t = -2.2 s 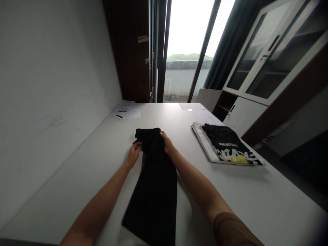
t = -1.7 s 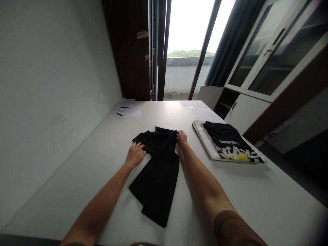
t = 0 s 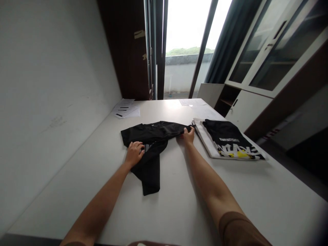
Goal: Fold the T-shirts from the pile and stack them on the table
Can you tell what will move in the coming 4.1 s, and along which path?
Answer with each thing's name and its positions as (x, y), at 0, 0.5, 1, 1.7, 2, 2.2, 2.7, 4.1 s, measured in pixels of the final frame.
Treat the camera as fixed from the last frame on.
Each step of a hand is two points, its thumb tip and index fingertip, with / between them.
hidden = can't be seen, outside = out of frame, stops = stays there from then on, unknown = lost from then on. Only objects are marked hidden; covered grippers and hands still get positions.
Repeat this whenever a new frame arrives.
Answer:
black Nike T-shirt: (151, 150) (162, 154) (152, 152) (150, 144) (155, 165) (161, 164) (148, 149) (155, 161)
left hand: (143, 150)/(144, 148) (168, 178)/(174, 170) (146, 150)/(146, 150) (157, 166)/(158, 155) (174, 207)/(186, 195) (171, 181)/(176, 173) (148, 157)/(150, 150) (147, 172)/(151, 166)

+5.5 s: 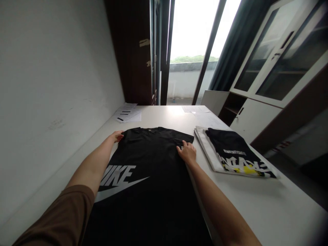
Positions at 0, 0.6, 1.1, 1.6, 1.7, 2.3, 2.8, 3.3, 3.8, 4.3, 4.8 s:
left hand: (126, 131)/(125, 132) (135, 130)/(136, 133) (140, 142)/(139, 138) (113, 134)/(110, 131) (115, 136)/(112, 132) (133, 146)/(133, 140) (135, 149)/(133, 141) (132, 142)/(132, 137) (135, 140)/(133, 136) (146, 136)/(145, 131) (147, 134)/(144, 130)
right hand: (178, 147)/(183, 141) (181, 145)/(183, 141) (183, 145)/(183, 143) (184, 145)/(184, 143) (184, 145)/(185, 142) (185, 145)/(185, 147) (175, 140)/(175, 136) (175, 140)/(177, 136) (167, 136)/(168, 132) (155, 134)/(157, 130) (159, 132)/(161, 128)

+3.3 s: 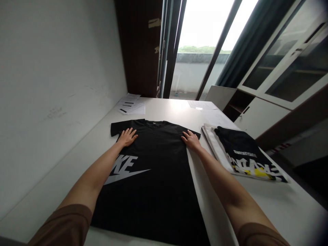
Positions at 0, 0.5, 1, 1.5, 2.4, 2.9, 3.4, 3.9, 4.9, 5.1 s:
black Nike T-shirt: (152, 169) (152, 169) (152, 169) (152, 169) (152, 169) (149, 165) (149, 161) (153, 165) stops
left hand: (137, 136)/(136, 131) (139, 135)/(138, 130) (152, 131)/(150, 125) (152, 129)/(148, 124) unknown
right hand: (182, 137)/(183, 132) (174, 132)/(174, 128) (161, 129)/(163, 124) (165, 127)/(166, 123) (181, 131)/(181, 127) (190, 140)/(188, 136) (199, 138)/(195, 135) (179, 137)/(175, 134) (169, 147)/(168, 140) (170, 147)/(168, 140)

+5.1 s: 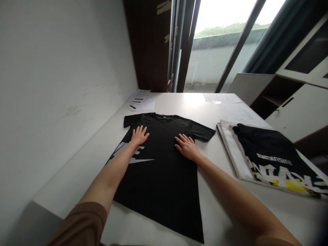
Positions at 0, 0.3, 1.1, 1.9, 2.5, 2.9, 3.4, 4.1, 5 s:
left hand: (148, 133)/(145, 127) (144, 133)/(142, 127) (166, 146)/(167, 138) (144, 130)/(140, 123) (145, 125)/(141, 121) (150, 140)/(148, 132) (129, 154)/(128, 144) (177, 194)/(184, 173) (161, 163)/(162, 153)
right hand: (176, 145)/(175, 138) (175, 145)/(175, 138) (175, 146)/(173, 139) (176, 146)/(173, 139) (176, 146)/(173, 139) (176, 145)/(173, 139) (177, 146)/(174, 140) (180, 142)/(178, 136) (186, 138)/(189, 132)

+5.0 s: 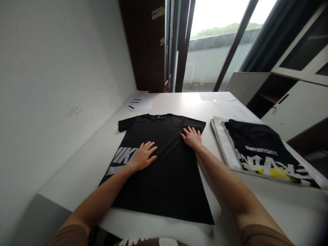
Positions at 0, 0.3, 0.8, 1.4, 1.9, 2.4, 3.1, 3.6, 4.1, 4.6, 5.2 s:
left hand: (156, 156)/(158, 148) (145, 149)/(144, 140) (142, 146)/(141, 138) (142, 146)/(141, 137) unknown
right hand: (181, 134)/(184, 129) (180, 134)/(183, 129) (174, 140)/(173, 133) (175, 139)/(174, 133) (175, 139)/(174, 133) (175, 138)/(174, 133) (176, 137)/(175, 132) (176, 137)/(175, 133) (168, 141)/(167, 135) stops

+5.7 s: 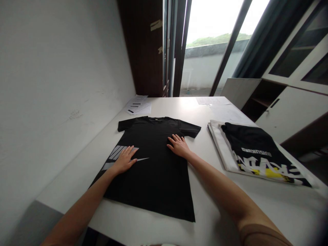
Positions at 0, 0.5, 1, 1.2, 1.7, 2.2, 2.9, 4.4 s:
left hand: (136, 159)/(137, 150) (141, 146)/(141, 139) (135, 144)/(133, 138) (134, 144)/(133, 138) (147, 157)/(148, 147) (149, 157)/(150, 147) (148, 161)/(150, 149) unknown

